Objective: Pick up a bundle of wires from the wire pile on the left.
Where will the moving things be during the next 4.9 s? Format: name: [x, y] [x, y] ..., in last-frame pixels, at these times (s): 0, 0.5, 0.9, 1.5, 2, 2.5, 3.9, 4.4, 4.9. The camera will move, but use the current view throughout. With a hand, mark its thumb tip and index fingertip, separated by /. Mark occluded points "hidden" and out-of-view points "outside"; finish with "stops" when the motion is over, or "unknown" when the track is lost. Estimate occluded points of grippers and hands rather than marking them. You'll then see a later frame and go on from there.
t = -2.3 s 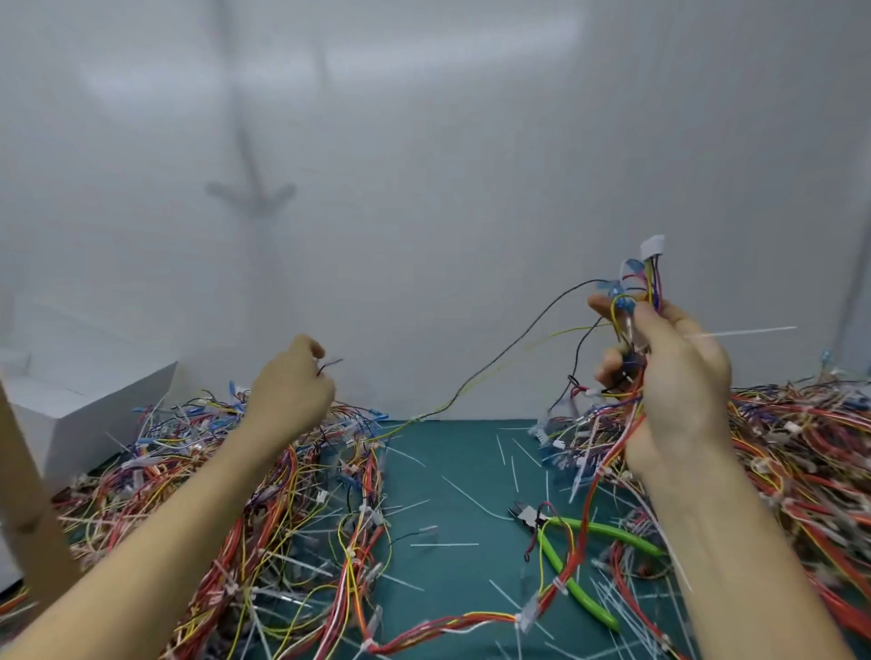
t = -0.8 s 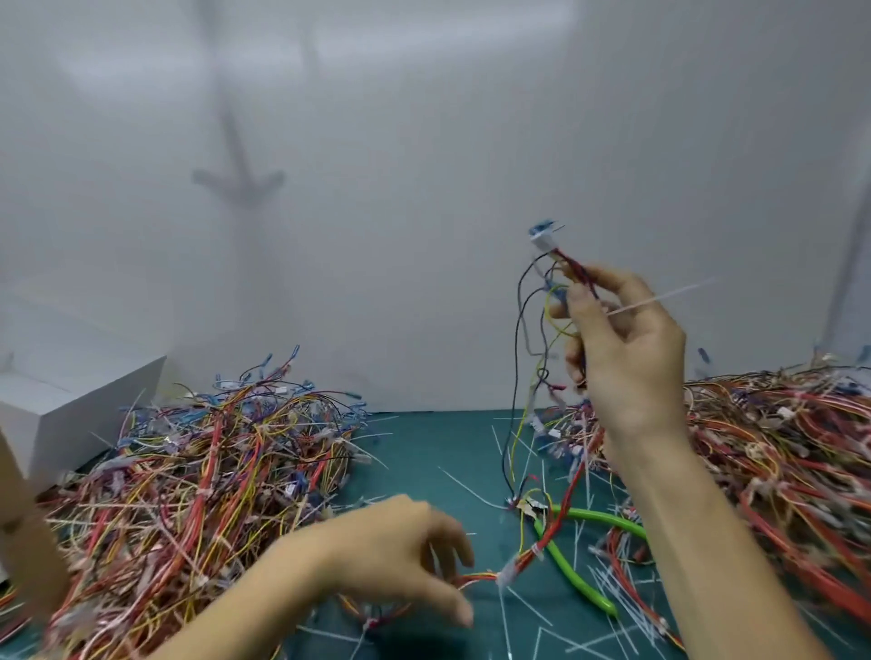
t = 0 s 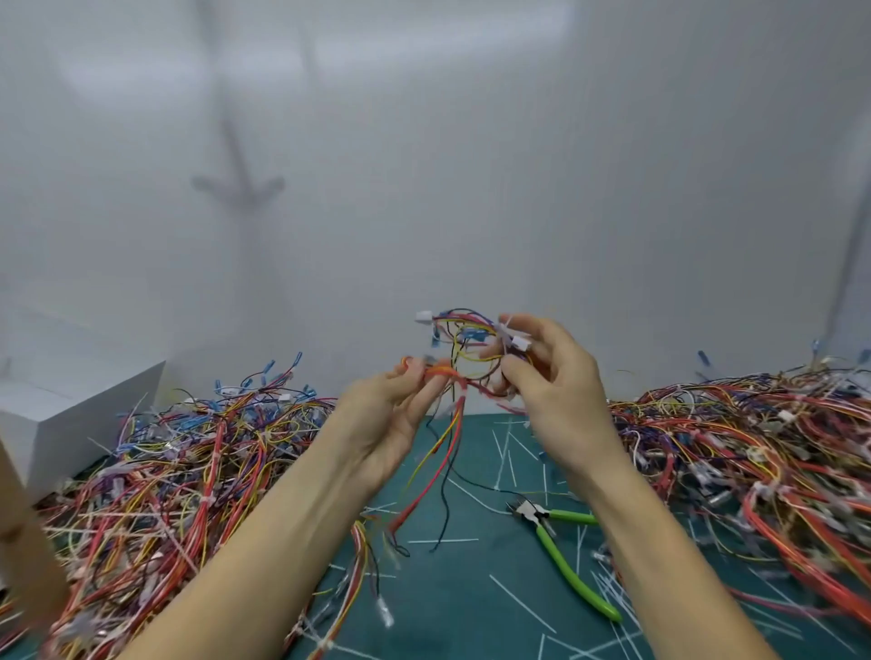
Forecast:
multicolored wire bundle with zip ties: [470, 361] [511, 350] [559, 339] [546, 352] [588, 324] [551, 340] [583, 313] [564, 328] [665, 311]
red and yellow wire bundle: [357, 572] [357, 572] [401, 555] [364, 525] [444, 563] [455, 557] [348, 574] hidden hidden
left hand: [425, 365]/[433, 363] [458, 350]/[464, 376] [448, 443]/[404, 489] [393, 370]/[357, 429] [450, 483]/[460, 491] [456, 474]/[457, 486] [392, 469]/[389, 482] [408, 462]/[410, 450] [364, 472]/[379, 471]
right hand: [504, 355]/[498, 321] [482, 368]/[503, 336] [539, 330]/[555, 315] [536, 337]/[542, 335] [587, 310]/[591, 313] [545, 319]/[548, 322] [573, 295]/[583, 280] [563, 301]/[543, 294] [677, 247]/[645, 235]

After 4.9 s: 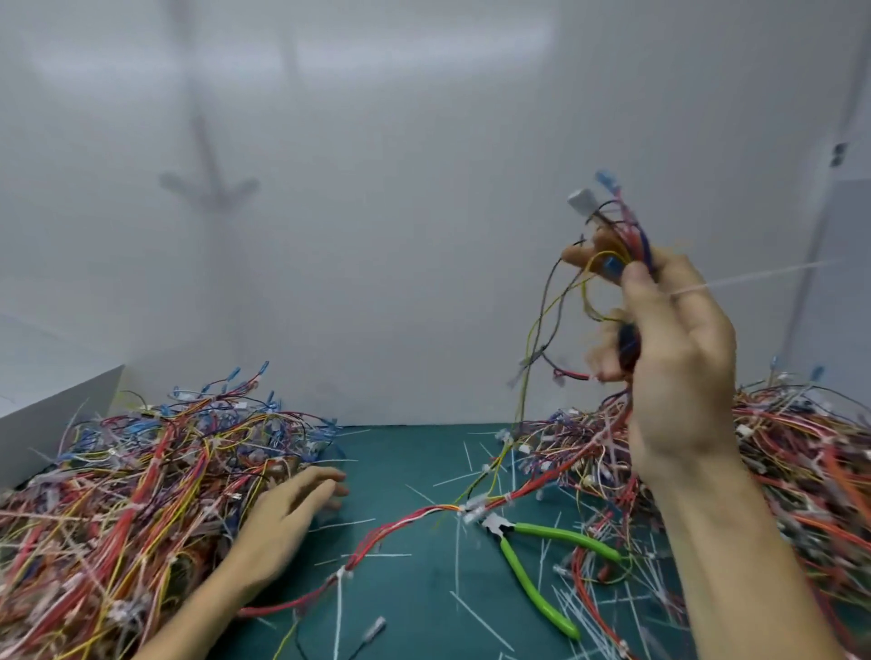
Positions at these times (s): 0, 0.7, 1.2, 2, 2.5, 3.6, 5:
multicolored wire bundle with zip ties: [619, 327] [533, 357] [487, 354] [458, 351] [500, 333] [497, 334] [454, 338]
left hand: [327, 484]/[343, 483] [446, 283]/[467, 300] [480, 299]/[490, 307] [446, 291]/[468, 307] [445, 311]/[458, 313] [481, 342]/[474, 317] [431, 299]/[424, 319]
right hand: [631, 264]/[600, 251] [541, 309]/[485, 292] [492, 313]/[488, 314] [457, 362]/[451, 350] [513, 321]/[496, 313] [509, 320]/[498, 311] [457, 336]/[453, 333]

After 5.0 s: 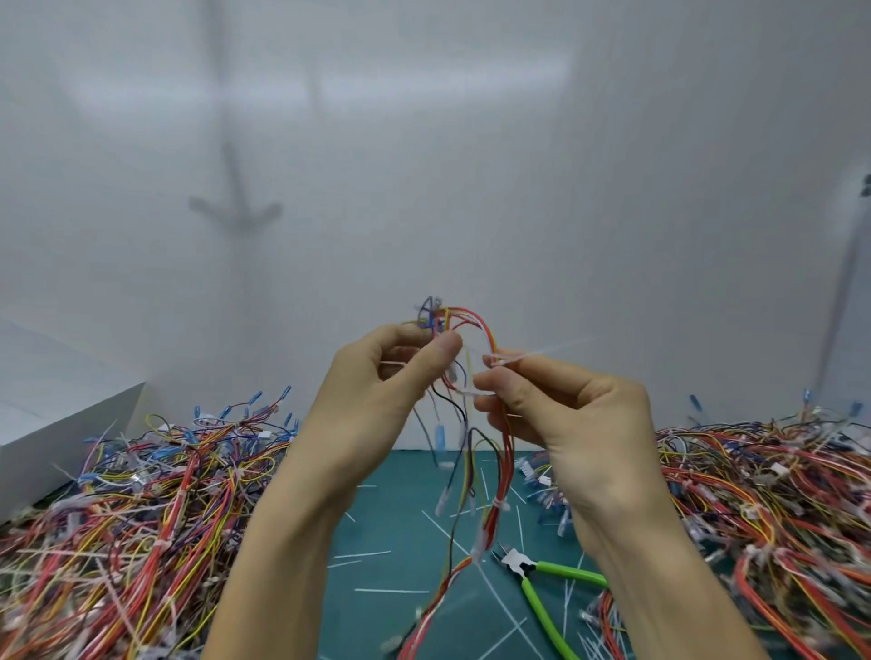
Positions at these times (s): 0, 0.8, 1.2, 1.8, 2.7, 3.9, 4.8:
multicolored wire bundle with zip ties: [483, 374] [542, 373] [536, 378] [514, 395] [467, 398] [479, 423] [433, 401]
left hand: [462, 336]/[451, 352] [382, 385]/[393, 412] [409, 387]/[400, 391] [543, 490]/[519, 493] [428, 344]/[438, 354] [498, 454]/[520, 458] [411, 345]/[417, 346]
right hand: [486, 372]/[484, 370] [552, 349]/[543, 335] [542, 353]/[531, 340] [516, 367]/[507, 357] [456, 459]/[463, 443] [515, 367]/[466, 407] [447, 487]/[439, 463]

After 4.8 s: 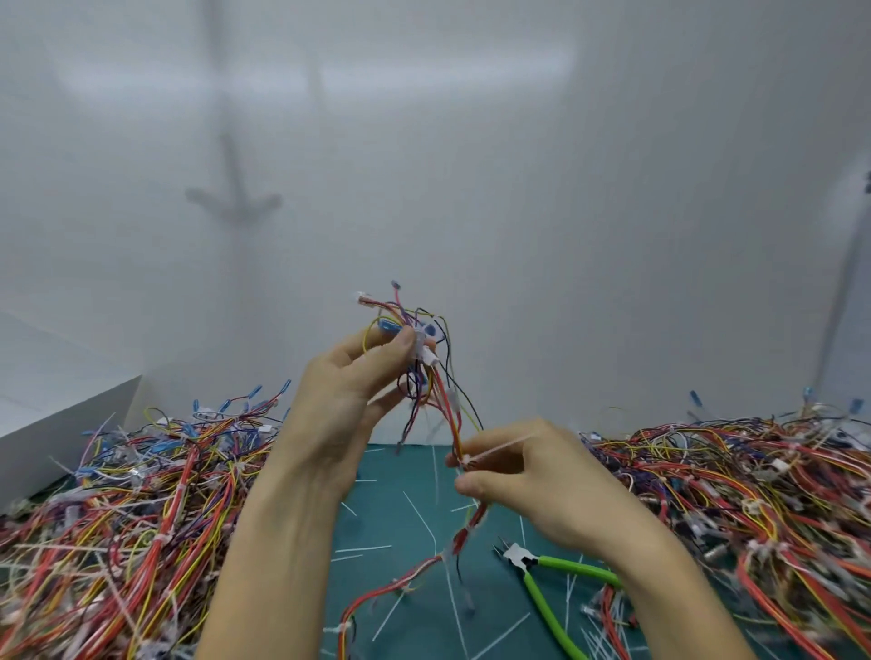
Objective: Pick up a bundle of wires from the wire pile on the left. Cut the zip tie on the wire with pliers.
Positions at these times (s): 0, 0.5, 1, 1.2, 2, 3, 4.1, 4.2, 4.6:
multicolored wire bundle with zip ties: [438, 395] [432, 407] [437, 413] [436, 410] [450, 394] [448, 398] [442, 394] [444, 393] [456, 402]
green-handled cutting pliers: [547, 580] [543, 585] [530, 477] [527, 407] [486, 392] [483, 394] [480, 396] [482, 396] [531, 395]
left hand: [417, 338]/[422, 339] [428, 357]/[435, 356] [442, 371]/[455, 363] [440, 363]/[456, 351] [456, 353]/[467, 333] [460, 360]/[471, 343] [455, 367]/[469, 345] [453, 367]/[466, 348] [461, 360]/[466, 345]
right hand: [452, 482]/[443, 457] [521, 590]/[544, 550] [520, 473]/[532, 503] [522, 401]/[513, 424] [489, 389]/[484, 427] [485, 393]/[486, 443] [483, 395]/[480, 447] [482, 394]/[478, 447] [469, 410]/[492, 401]

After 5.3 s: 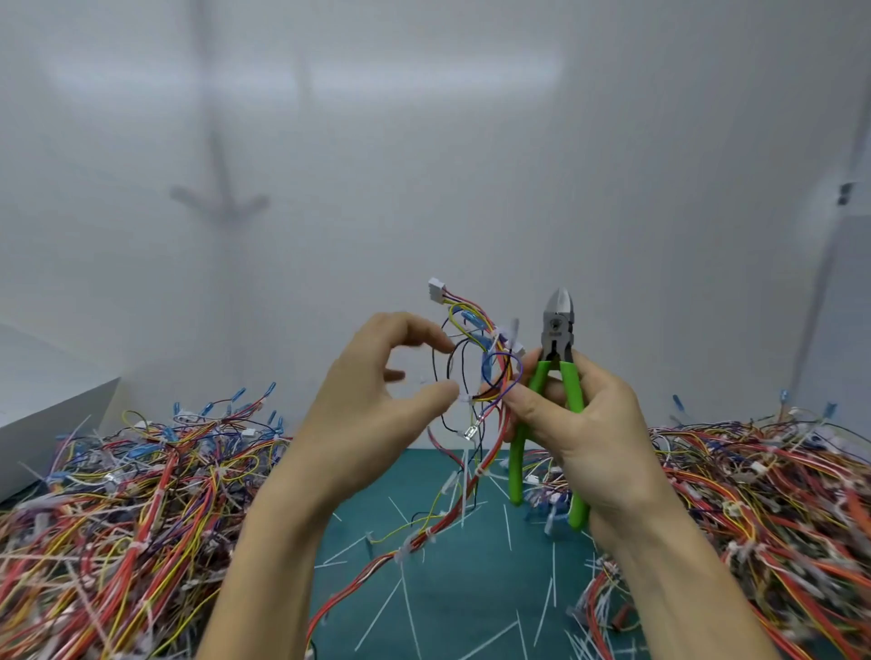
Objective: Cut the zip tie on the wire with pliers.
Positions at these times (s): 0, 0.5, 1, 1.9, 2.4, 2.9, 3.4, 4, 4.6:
multicolored wire bundle with zip ties: [493, 395] [478, 405] [456, 415] [445, 391] [459, 386] [460, 390] [459, 389] [453, 388] [446, 394]
green-handled cutting pliers: [555, 378] [535, 388] [516, 400] [487, 410] [501, 403] [501, 406] [500, 408] [489, 409] [490, 428]
left hand: [455, 383]/[455, 350] [462, 422]/[471, 408] [448, 395]/[450, 408] [430, 360]/[430, 353] [452, 366]/[449, 355] [455, 366]/[449, 352] [453, 365]/[447, 354] [445, 364]/[448, 357] [439, 364]/[439, 355]
right hand: [500, 387]/[511, 370] [487, 400]/[494, 384] [460, 407]/[478, 400] [453, 406]/[476, 407] [467, 391]/[490, 412] [466, 390]/[487, 416] [461, 393]/[501, 442] [457, 387]/[477, 445] [455, 390]/[463, 455]

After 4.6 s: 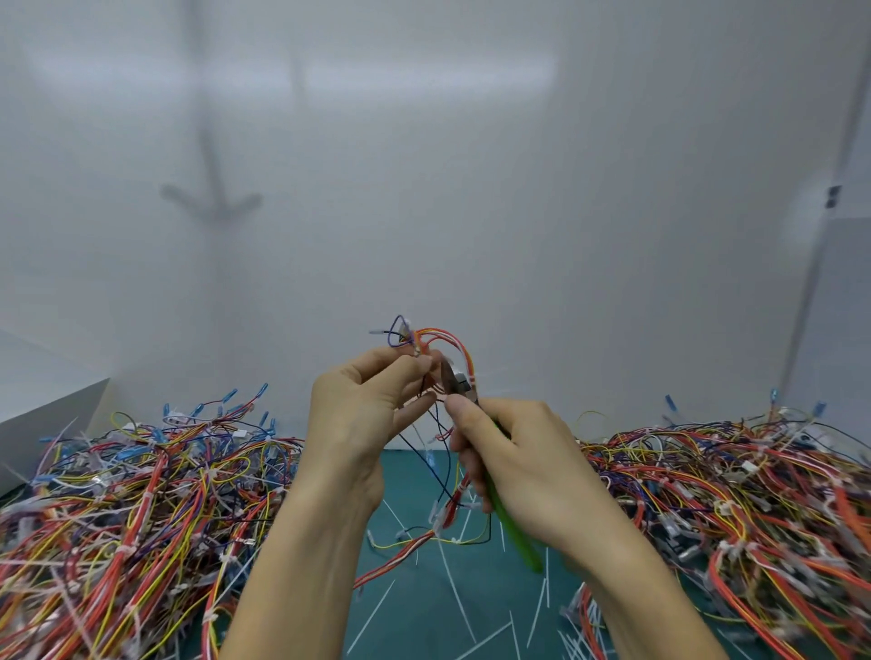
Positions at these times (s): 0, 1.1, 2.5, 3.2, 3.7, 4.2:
multicolored wire bundle with zip ties: [438, 395] [464, 419] [438, 419] [448, 419] [446, 421] [436, 420]
green-handled cutting pliers: [483, 429] [508, 399] [465, 401] [471, 393] [473, 398] [526, 407]
left hand: [431, 364]/[432, 355] [456, 378]/[438, 379] [427, 358]/[444, 362] [440, 364]/[456, 361] [442, 367]/[460, 368] [417, 350]/[435, 355]
right hand: [448, 391]/[455, 455] [458, 407]/[477, 404] [452, 392]/[472, 445] [459, 388]/[484, 442] [461, 385]/[482, 447] [470, 382]/[479, 410]

